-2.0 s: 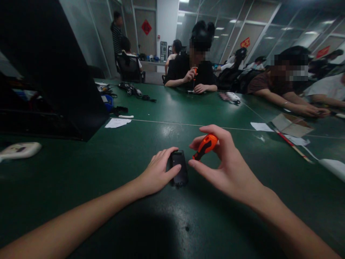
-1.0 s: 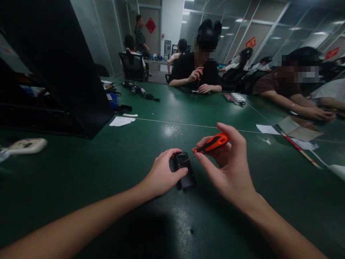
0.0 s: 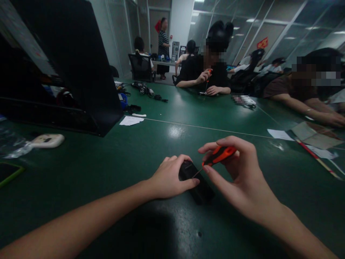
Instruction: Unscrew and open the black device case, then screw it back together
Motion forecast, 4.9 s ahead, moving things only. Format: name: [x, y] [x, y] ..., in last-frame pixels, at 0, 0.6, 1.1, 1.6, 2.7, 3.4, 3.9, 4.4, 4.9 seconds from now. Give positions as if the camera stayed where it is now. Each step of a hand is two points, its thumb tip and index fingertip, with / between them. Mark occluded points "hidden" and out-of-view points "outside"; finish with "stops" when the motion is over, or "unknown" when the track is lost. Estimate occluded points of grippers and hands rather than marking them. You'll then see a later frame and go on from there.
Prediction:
orange and black screwdriver: [211, 160] [220, 168] [227, 174] [234, 180] [238, 181] [221, 184] [248, 174] stops
black device case body with green circuit board: [195, 183] [196, 184] [203, 189] [204, 189] [205, 190] [192, 182] [193, 184] stops
flat black case cover: [196, 181] [196, 181] [203, 186] [204, 186] [205, 187] [192, 179] stops
left hand: [200, 182]/[192, 163] [197, 188]/[198, 173] [199, 190]/[201, 177] [198, 189]/[203, 174] [211, 201]/[210, 180] [199, 187]/[199, 179] [202, 188]/[202, 176] stops
right hand: [206, 168]/[213, 143] [211, 171]/[219, 153] [218, 173]/[225, 162] [229, 179]/[224, 166] [234, 177]/[226, 172] [223, 188]/[216, 189] [242, 171]/[245, 178] [244, 172]/[247, 179] [243, 170]/[245, 176]

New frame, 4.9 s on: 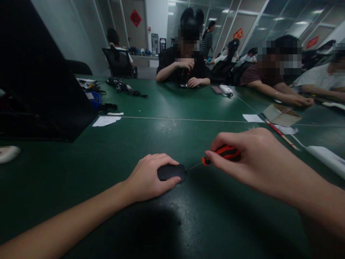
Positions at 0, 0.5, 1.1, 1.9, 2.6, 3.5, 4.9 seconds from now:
orange and black screwdriver: [212, 159] [214, 157] [212, 163] [214, 160] [204, 170] [189, 161] [182, 163]
left hand: [178, 178]/[179, 166] [178, 178]/[179, 166] [177, 179]/[179, 166] [177, 179]/[177, 165] [177, 178]/[176, 165] [176, 181]/[177, 161] [167, 183]/[173, 162]
right hand: [207, 154]/[211, 159] [209, 146]/[221, 159] [205, 153]/[222, 159] [204, 150]/[222, 155] [198, 175]/[207, 180] [187, 165]/[187, 160] [183, 163]/[181, 159]

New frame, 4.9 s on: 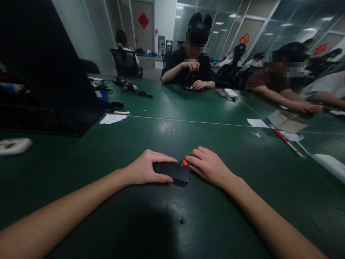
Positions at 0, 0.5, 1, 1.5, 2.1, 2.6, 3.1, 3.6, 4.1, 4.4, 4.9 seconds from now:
orange and black screwdriver: [189, 163] [195, 161] [199, 154] [207, 155] stops
black device case body with green circuit board: [173, 176] [171, 173] [171, 173] [171, 173] [174, 169] [205, 152] [187, 153] [187, 154] [185, 154] [183, 157] [178, 164]
flat black case cover: [173, 171] [172, 166] [162, 143] [159, 139] [160, 140] [163, 145] [170, 145] [176, 152] [176, 153] [177, 157] [176, 164]
left hand: [172, 182]/[178, 162] [172, 171]/[180, 164] [165, 147]/[169, 145] [155, 135]/[159, 134] [157, 140]/[166, 134] [161, 145]/[168, 136] [171, 152]/[175, 141] [178, 163]/[177, 144] [179, 165]/[178, 146] [177, 168]/[179, 145] [178, 172]/[183, 150]
right hand: [188, 164]/[186, 160] [193, 163]/[191, 159] [199, 157]/[197, 154] [195, 169]/[191, 152] [180, 179]/[180, 165] [208, 140]/[192, 143] [187, 155]/[189, 137] [180, 164]/[185, 139] [178, 166]/[181, 139] [178, 162]/[178, 145] [184, 157]/[182, 148]

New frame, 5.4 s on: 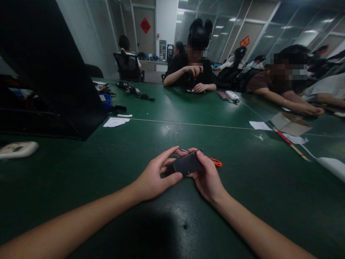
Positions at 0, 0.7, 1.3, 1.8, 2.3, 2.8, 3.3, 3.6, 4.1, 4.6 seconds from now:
orange and black screwdriver: [210, 160] [210, 160] [210, 160] [210, 160] [202, 158] [205, 145] [201, 158] [198, 160] [196, 165] [202, 159]
black device case body with green circuit board: [186, 165] [183, 164] [170, 160] [169, 155] [156, 139] [162, 140] [162, 141] [162, 140] [162, 141] [167, 146]
flat black case cover: [187, 164] [184, 163] [171, 159] [170, 153] [158, 137] [163, 140] [164, 140] [164, 140] [164, 141] [170, 146]
left hand: [182, 174]/[180, 147] [170, 156]/[181, 154] [170, 153]/[162, 141] [183, 168]/[181, 153] [166, 145]/[164, 145] [169, 147]/[168, 150] [169, 147]/[167, 149] [167, 147]/[166, 150] [168, 148]/[166, 151] [172, 154]/[169, 153]
right hand: [197, 151]/[190, 151] [196, 151]/[191, 152] [182, 163]/[179, 152] [181, 164]/[178, 151] [196, 159]/[200, 153] [208, 144]/[211, 141] [202, 164]/[209, 159] [201, 167]/[201, 163] [198, 172]/[195, 171] [207, 163]/[200, 146]

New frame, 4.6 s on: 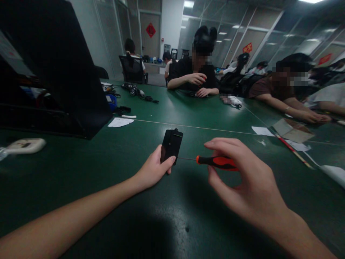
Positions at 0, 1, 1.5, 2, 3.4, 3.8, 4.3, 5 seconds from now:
orange and black screwdriver: [208, 161] [208, 161] [214, 157] [208, 164] [216, 159] [209, 166] [204, 167] [216, 162]
black device case body with green circuit board: [170, 147] [172, 149] [174, 151] [176, 152] [177, 155] [175, 158] [175, 162] [172, 167]
flat black case cover: [173, 147] [175, 150] [177, 151] [178, 153] [180, 155] [177, 158] [177, 161] [172, 164]
left hand: [175, 156]/[171, 155] [175, 156]/[172, 159] [178, 158]/[175, 158] [178, 161]/[175, 159] [179, 163]/[177, 158] [179, 166]/[178, 158] [180, 161]/[179, 160] [178, 166]/[172, 143]
right hand: [211, 165]/[206, 149] [206, 166]/[208, 158] [212, 161]/[214, 154] [212, 166]/[203, 160] [218, 165]/[210, 149] [216, 173]/[204, 170] [214, 173]/[200, 163] [224, 168]/[213, 160]

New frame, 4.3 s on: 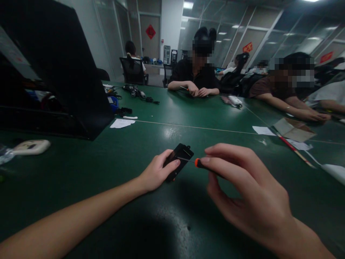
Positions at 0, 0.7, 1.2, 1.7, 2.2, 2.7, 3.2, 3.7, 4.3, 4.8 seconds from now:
orange and black screwdriver: [205, 165] [216, 161] [230, 178] [220, 176] [211, 175] [215, 175] [212, 176] [213, 174] [206, 176] [213, 173]
black device case body with green circuit board: [177, 162] [173, 166] [172, 166] [174, 172] [175, 173] [175, 174] stops
flat black case cover: [178, 161] [173, 164] [174, 164] [175, 170] [176, 171] [176, 172] stops
left hand: [181, 160]/[181, 160] [179, 166]/[173, 143] [177, 163]/[169, 150] [174, 167]/[183, 167] [175, 166]/[179, 167] [176, 166]/[178, 168] [176, 166]/[178, 168] [175, 165]/[178, 167] [176, 166]/[177, 167] [178, 169]/[175, 168]
right hand: [215, 172]/[201, 162] [224, 167]/[214, 159] [232, 168]/[223, 161] [219, 169]/[211, 160] [211, 170]/[204, 160] [214, 168]/[207, 161] [213, 170]/[206, 167] [214, 164]/[212, 166] [212, 169]/[212, 173] [219, 165]/[219, 170]

